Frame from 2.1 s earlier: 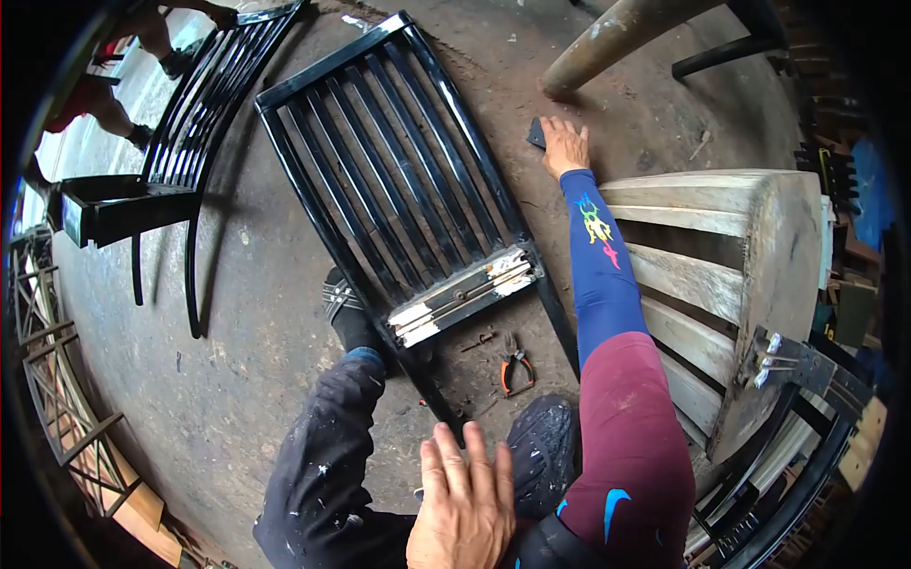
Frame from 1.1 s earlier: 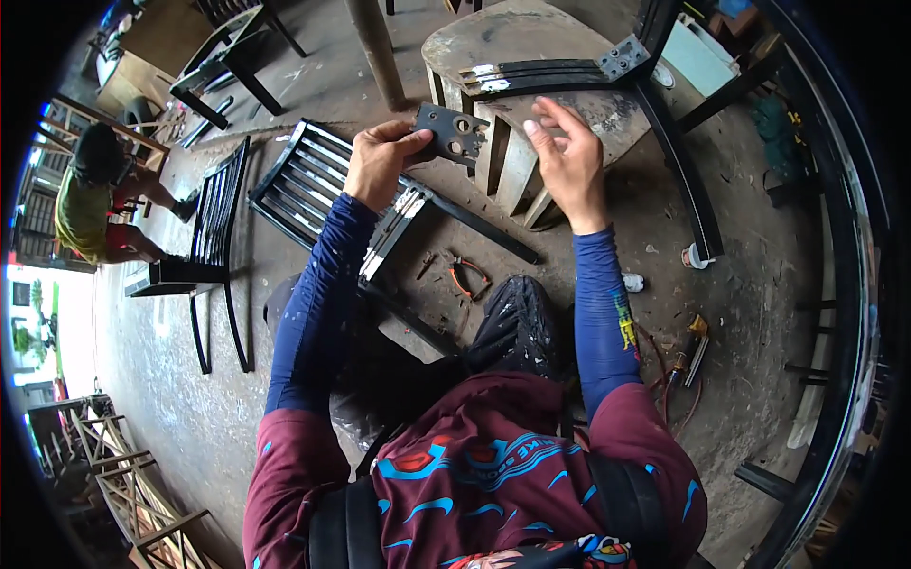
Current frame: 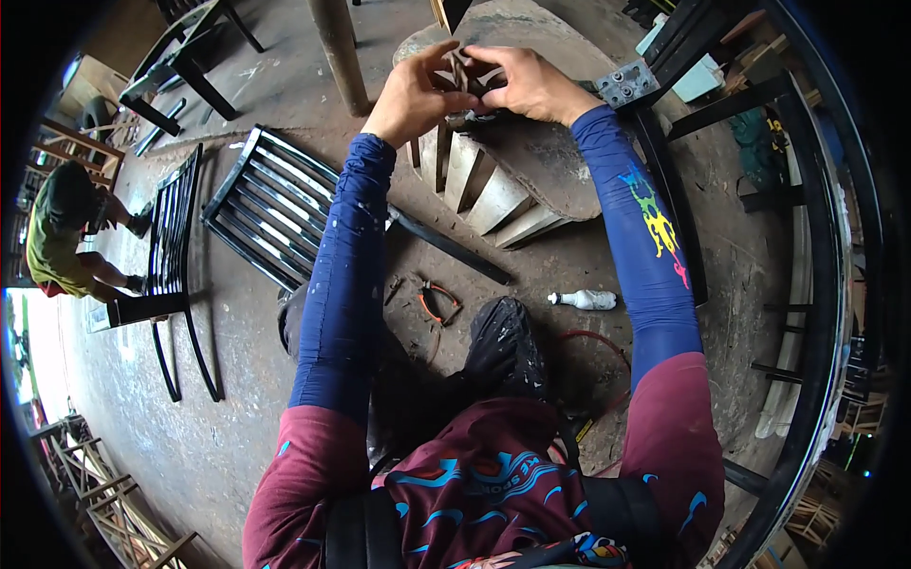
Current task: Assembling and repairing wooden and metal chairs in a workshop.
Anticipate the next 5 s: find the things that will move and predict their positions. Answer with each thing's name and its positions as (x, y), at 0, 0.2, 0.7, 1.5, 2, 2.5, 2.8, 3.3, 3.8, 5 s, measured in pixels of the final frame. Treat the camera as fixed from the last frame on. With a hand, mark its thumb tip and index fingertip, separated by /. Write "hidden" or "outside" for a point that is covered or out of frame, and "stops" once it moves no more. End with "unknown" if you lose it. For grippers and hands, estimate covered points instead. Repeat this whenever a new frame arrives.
left hand: (477, 105)/(460, 41) (475, 113)/(453, 48) (469, 109)/(448, 53) (461, 106)/(441, 56) (455, 102)/(442, 54) (467, 100)/(450, 54) (466, 111)/(451, 60) (468, 107)/(451, 51) (494, 105)/(460, 50) (500, 101)/(460, 54)
right hand: (481, 104)/(466, 53) (481, 107)/(462, 59) (543, 105)/(541, 79) (524, 120)/(520, 99) (519, 127)/(505, 113) (537, 115)/(532, 94) (530, 119)/(524, 99) (530, 115)/(524, 96) (401, 274)/(395, 251) (432, 324)/(442, 296)

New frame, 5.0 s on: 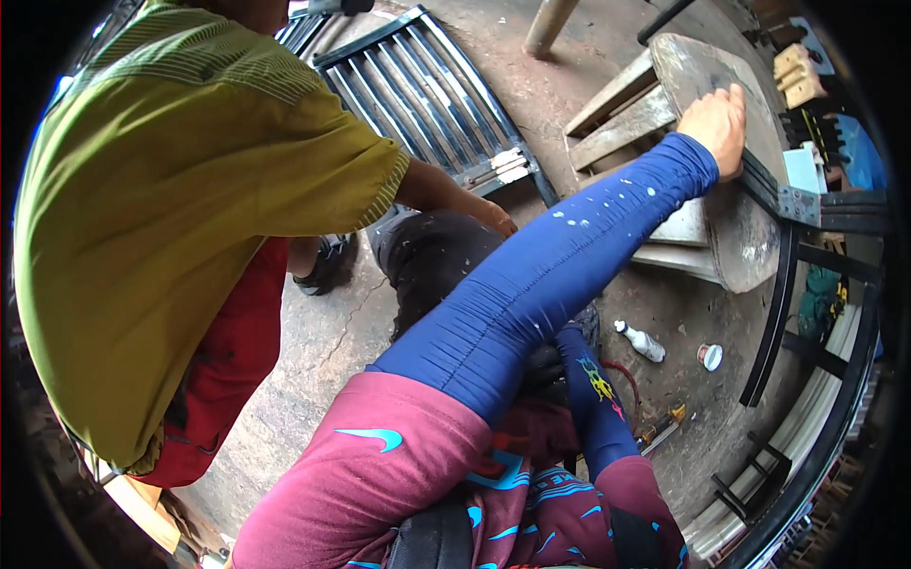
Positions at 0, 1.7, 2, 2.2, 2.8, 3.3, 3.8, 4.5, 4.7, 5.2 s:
black wooden corner block with holes: hidden hidden hidden hidden hidden hidden (717, 123) (708, 92) (710, 109) (708, 117)
left hand: (732, 152)/(724, 89) (721, 151)/(725, 89) (723, 149)/(725, 90) (723, 150)/(725, 92) (716, 136)/(726, 96) (724, 152)/(728, 90) (714, 158)/(726, 97) (715, 102)/(698, 61) (712, 130)/(709, 79) (698, 137)/(715, 92)

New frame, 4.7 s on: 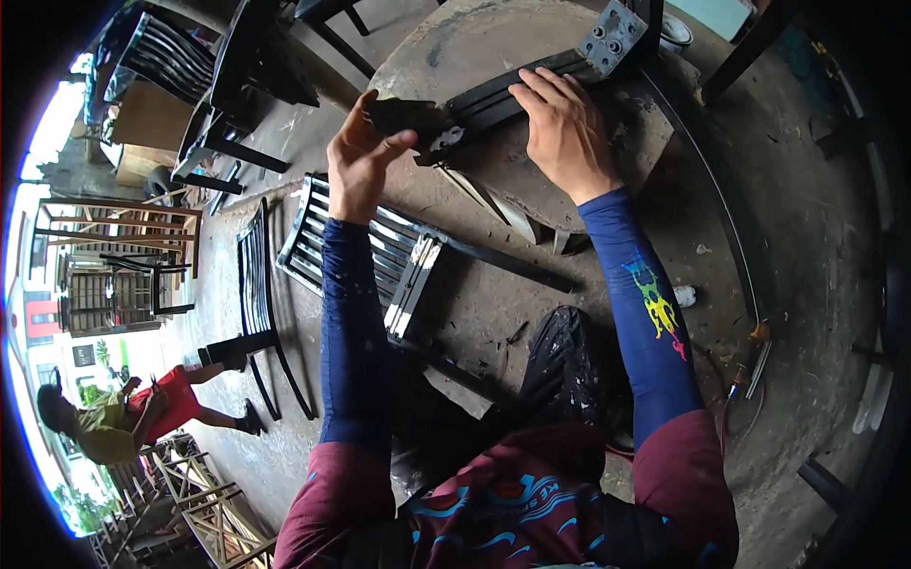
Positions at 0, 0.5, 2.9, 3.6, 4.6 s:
black wooden corner block with holes: (403, 115) (414, 119) hidden (436, 117) (450, 126)
yellow pneumatic nail gun: hidden hidden (755, 351) (750, 338) (676, 489)
left hand: (413, 132)/(384, 93) (424, 142)/(397, 94) (451, 127)/(448, 116) (449, 131)/(434, 101) (466, 144)/(441, 104)
right hand: (534, 107)/(523, 83) (527, 107)/(522, 84) (717, 383)/(734, 379) (736, 354)/(746, 356) (640, 517)/(687, 494)

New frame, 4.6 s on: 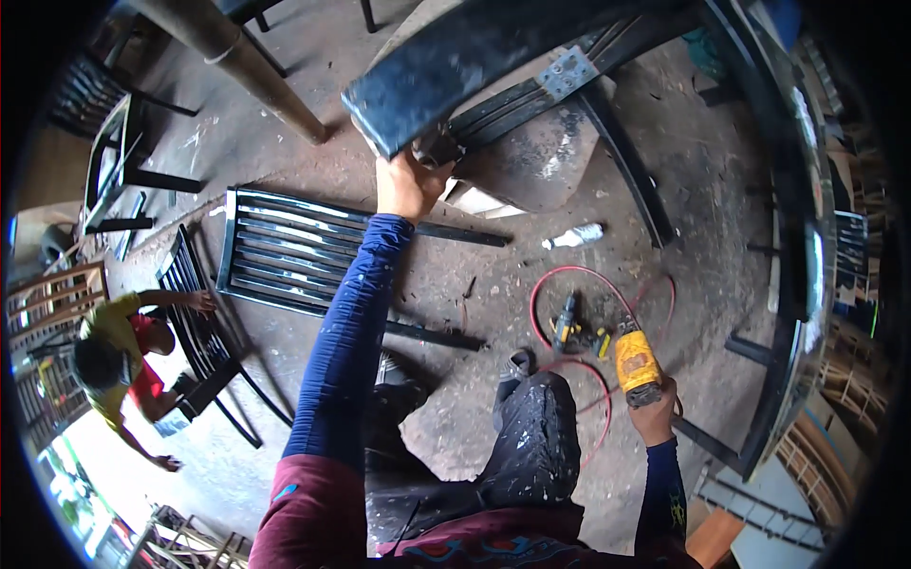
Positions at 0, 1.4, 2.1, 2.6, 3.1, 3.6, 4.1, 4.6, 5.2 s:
yellow pneumatic nail gun: (639, 370) (602, 267) (517, 169) (521, 154) (553, 144) (527, 148) stops
left hand: (449, 160)/(425, 126) (451, 170)/(441, 129) (439, 178)/(433, 130) (450, 183)/(424, 138) (435, 179)/(414, 140) (440, 175)/(424, 140) (449, 177)/(434, 138) (429, 188)/(434, 147) (434, 182)/(439, 153)
right hand: (623, 394)/(647, 371) (602, 287)/(598, 272) (508, 167)/(511, 176) (502, 156)/(511, 159) (547, 167)/(562, 171) (525, 176)/(536, 176) stops

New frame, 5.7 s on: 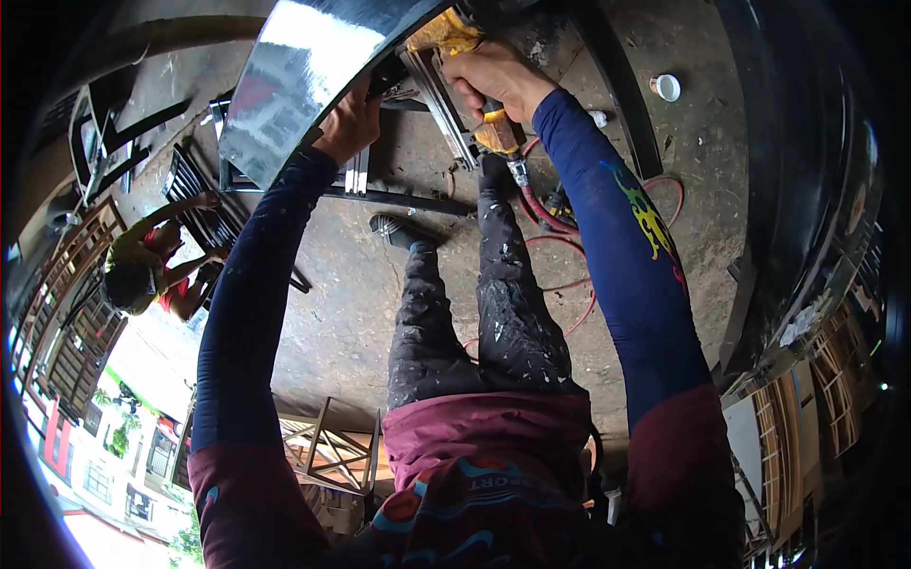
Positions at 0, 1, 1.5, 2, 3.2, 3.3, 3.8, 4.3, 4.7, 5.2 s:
yellow pneumatic nail gun: (460, 68) (448, 62) (447, 69) (532, 128) (625, 266) (631, 236) (637, 180) stops
white plastic glue bottle: (598, 118) (598, 118) (598, 118) (598, 118) (598, 118) (598, 118) (586, 118) (574, 118) (659, 131) (641, 122)
left hand: (378, 100)/(371, 69) (373, 98)/(367, 68) (377, 97)/(370, 67) (373, 102)/(351, 83) (459, 288)/(458, 289) (491, 290)/(489, 288) (530, 289)/(528, 278) (534, 286)/(531, 276) stops
right hand: (442, 76)/(458, 83) (434, 69)/(445, 75) (436, 81)/(441, 83) (527, 146)/(517, 127) (619, 287)/(638, 264) (624, 254)/(643, 232) (627, 193)/(645, 175) (569, 121)/(564, 106) (657, 129)/(666, 130) (642, 128)/(649, 122)

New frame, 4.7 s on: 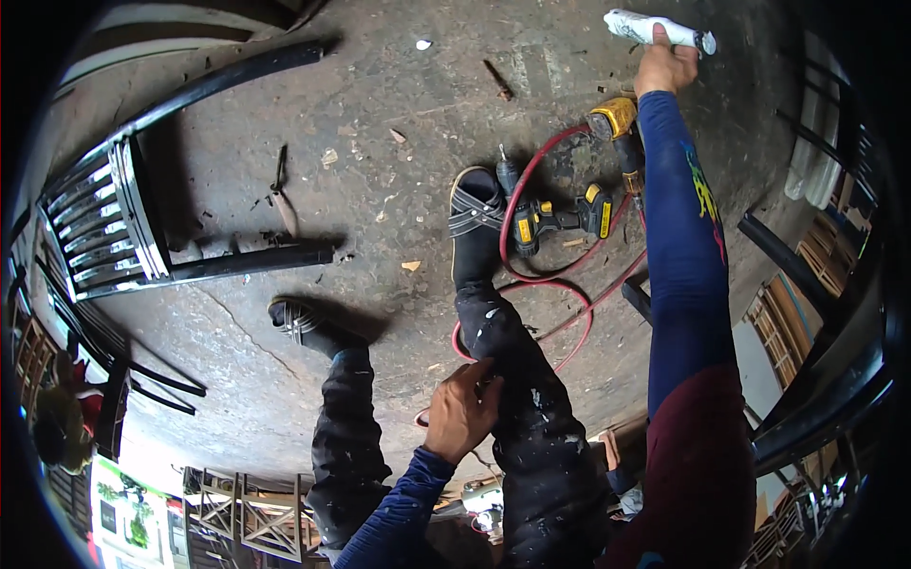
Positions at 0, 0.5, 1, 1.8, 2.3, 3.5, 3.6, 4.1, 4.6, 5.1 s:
white plastic glue bottle: (658, 31) (617, 26) hidden hidden hidden outside stops
black and yellow cordless drill: (548, 218) (548, 218) (548, 218) (548, 218) (548, 218) (580, 416) (583, 440) (565, 509) (689, 499) hidden
red air hose: (527, 174) (527, 174) (575, 189) (586, 283) (586, 283) (586, 283) (586, 283) (586, 283) (586, 283) hidden
left hand: (497, 381)/(490, 362) (492, 375)/(485, 357) (488, 373)/(481, 356) (490, 373)/(481, 356) (491, 376)/(482, 353) (424, 458)/(423, 444) (441, 482)/(438, 465) (845, 403)/(848, 390) (846, 377)/(846, 370) unknown
right hand: (656, 26)/(669, 28) (621, 34)/(627, 27) (558, 206)/(566, 192) (532, 239)/(544, 206) (614, 228)/(601, 203) (538, 399)/(545, 382) (536, 427)/(541, 415) (530, 510)/(525, 503) (656, 504)/(656, 493) unknown

